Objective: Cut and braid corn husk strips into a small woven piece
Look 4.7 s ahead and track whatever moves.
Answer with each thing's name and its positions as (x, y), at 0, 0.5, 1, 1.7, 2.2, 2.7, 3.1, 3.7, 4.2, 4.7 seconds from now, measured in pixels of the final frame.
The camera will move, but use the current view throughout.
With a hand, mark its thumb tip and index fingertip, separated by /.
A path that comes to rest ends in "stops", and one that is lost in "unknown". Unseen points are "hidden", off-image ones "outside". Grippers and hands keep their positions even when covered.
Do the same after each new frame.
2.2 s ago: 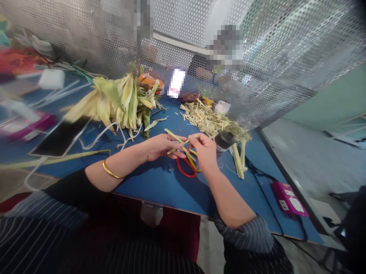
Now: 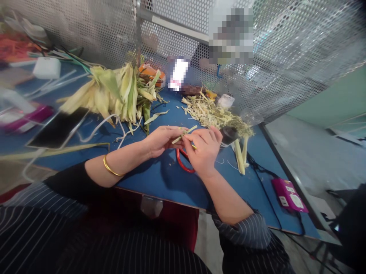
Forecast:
small cross-shaped woven husk piece: (183, 136) (186, 131) (183, 133) (184, 135) (190, 133) (190, 133) (191, 126) (187, 125) (194, 135) (184, 139)
left hand: (185, 133)/(189, 132) (187, 133)/(189, 131) (184, 131)/(187, 130) (187, 136)/(190, 134) (191, 137)/(192, 131) (186, 128)/(187, 131) (182, 131)/(183, 128) (180, 132)/(181, 127) (184, 140)/(189, 136) (189, 147)/(190, 148)
right hand: (187, 138)/(185, 140) (180, 141)/(176, 142) (181, 139)/(180, 135) (186, 137)/(187, 142) (189, 137)/(191, 138) (187, 135)/(188, 138) (188, 135)/(187, 139) (191, 130)/(185, 135) (189, 134)/(186, 135) (181, 137)/(184, 141)

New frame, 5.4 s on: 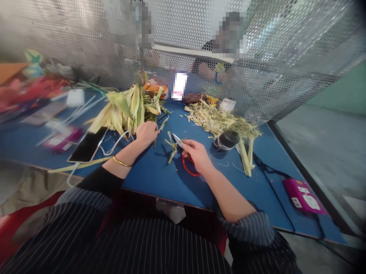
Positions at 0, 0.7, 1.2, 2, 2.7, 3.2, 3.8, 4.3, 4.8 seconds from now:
wide tapered corn husk strip: (162, 126) (184, 131) (191, 136) (184, 137) (193, 137) (180, 122) (174, 121) (188, 126) (183, 132)
left hand: (160, 132)/(157, 133) (186, 136)/(183, 139) (187, 140)/(186, 142) (188, 139)/(187, 140) (187, 149)/(185, 148) (185, 135)/(181, 135) (183, 130)/(181, 129) (186, 132)/(182, 140) (183, 134)/(180, 138)
right hand: (182, 144)/(182, 143) (184, 130)/(185, 132) (201, 125)/(202, 129) (191, 130)/(188, 134) (205, 124)/(207, 127) (182, 137)/(183, 138) (179, 141)/(182, 141) (198, 130)/(196, 133) (197, 137)/(199, 137)

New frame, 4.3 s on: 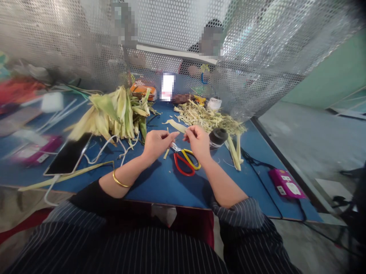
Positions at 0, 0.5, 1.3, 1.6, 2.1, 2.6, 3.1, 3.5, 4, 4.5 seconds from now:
red and yellow handled scissors: (184, 158) (184, 158) (194, 156) (188, 152) (189, 145) (188, 148) (188, 148) (189, 147) (184, 156) (184, 156)
small cross-shaped woven husk piece: (168, 149) (168, 149) (168, 149) (163, 139) (159, 133) stops
wide tapered corn husk strip: (178, 126) (174, 133) (166, 126) (156, 118) (166, 122) (170, 126) (170, 128) (159, 120) (159, 118) (172, 130)
left hand: (176, 132)/(173, 141) (174, 135)/(171, 139) (167, 128)/(165, 131) (158, 120)/(157, 124) (165, 124)/(165, 127) (169, 128)/(168, 131) (170, 129)/(169, 133) (159, 121)/(160, 125) (160, 118)/(160, 124) (174, 132)/(171, 134)
right hand: (187, 130)/(186, 133) (188, 137)/(190, 137) (202, 161)/(194, 150) (193, 160)/(191, 146) (186, 146)/(185, 140) (181, 150)/(182, 145) (182, 148)/(183, 148) (192, 149)/(197, 143) (176, 135)/(167, 131) (173, 129)/(172, 132)

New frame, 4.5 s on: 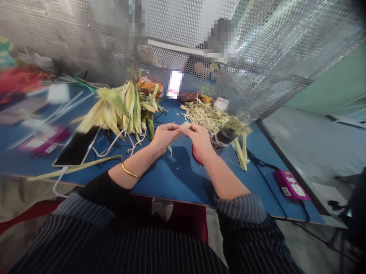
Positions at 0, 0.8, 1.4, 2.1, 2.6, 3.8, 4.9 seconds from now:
wide tapered corn husk strip: (184, 126) (207, 127) (186, 127) (191, 124) (193, 127) (189, 125) (196, 129)
left hand: (186, 129)/(182, 130) (184, 134)/(182, 132) (188, 133)/(185, 139) (191, 135)/(189, 137) (196, 139)/(192, 140) (191, 137)/(187, 138) (194, 139)/(192, 137)
right hand: (185, 125)/(183, 128) (217, 120)/(215, 122) (190, 145)/(184, 142) (193, 139)/(195, 140) stops

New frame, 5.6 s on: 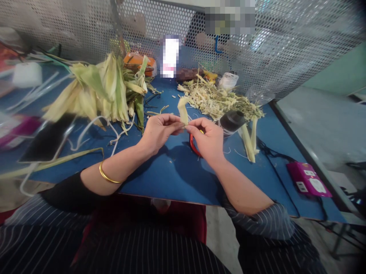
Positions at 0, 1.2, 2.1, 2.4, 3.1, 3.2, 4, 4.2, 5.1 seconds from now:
wide tapered corn husk strip: (183, 110) (176, 108) (186, 114) (192, 121) (193, 123) (189, 124) (177, 109) (180, 107) (188, 114)
right hand: (188, 126)/(189, 128) (190, 127)/(186, 127) (190, 126)/(189, 128) (190, 127)/(189, 128) (188, 125)/(194, 124) (188, 126)/(194, 124) (190, 127)/(185, 127) (190, 127)/(186, 129) (189, 126)/(194, 123)

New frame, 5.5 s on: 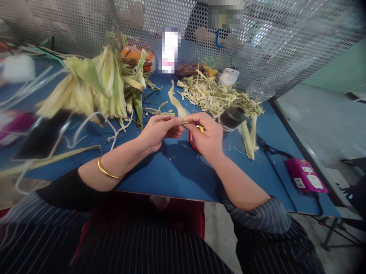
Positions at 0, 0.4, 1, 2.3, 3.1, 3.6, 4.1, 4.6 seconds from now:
wide tapered corn husk strip: (178, 106) (185, 108) (191, 117) (191, 112) (182, 105) (184, 108) (190, 108) (193, 110)
right hand: (188, 124)/(186, 124) (189, 122)/(188, 126) (191, 122)/(193, 121) (189, 123)/(190, 124) (189, 123)/(189, 119) (189, 123)/(188, 126) (189, 123)/(190, 125) (189, 122)/(192, 120)

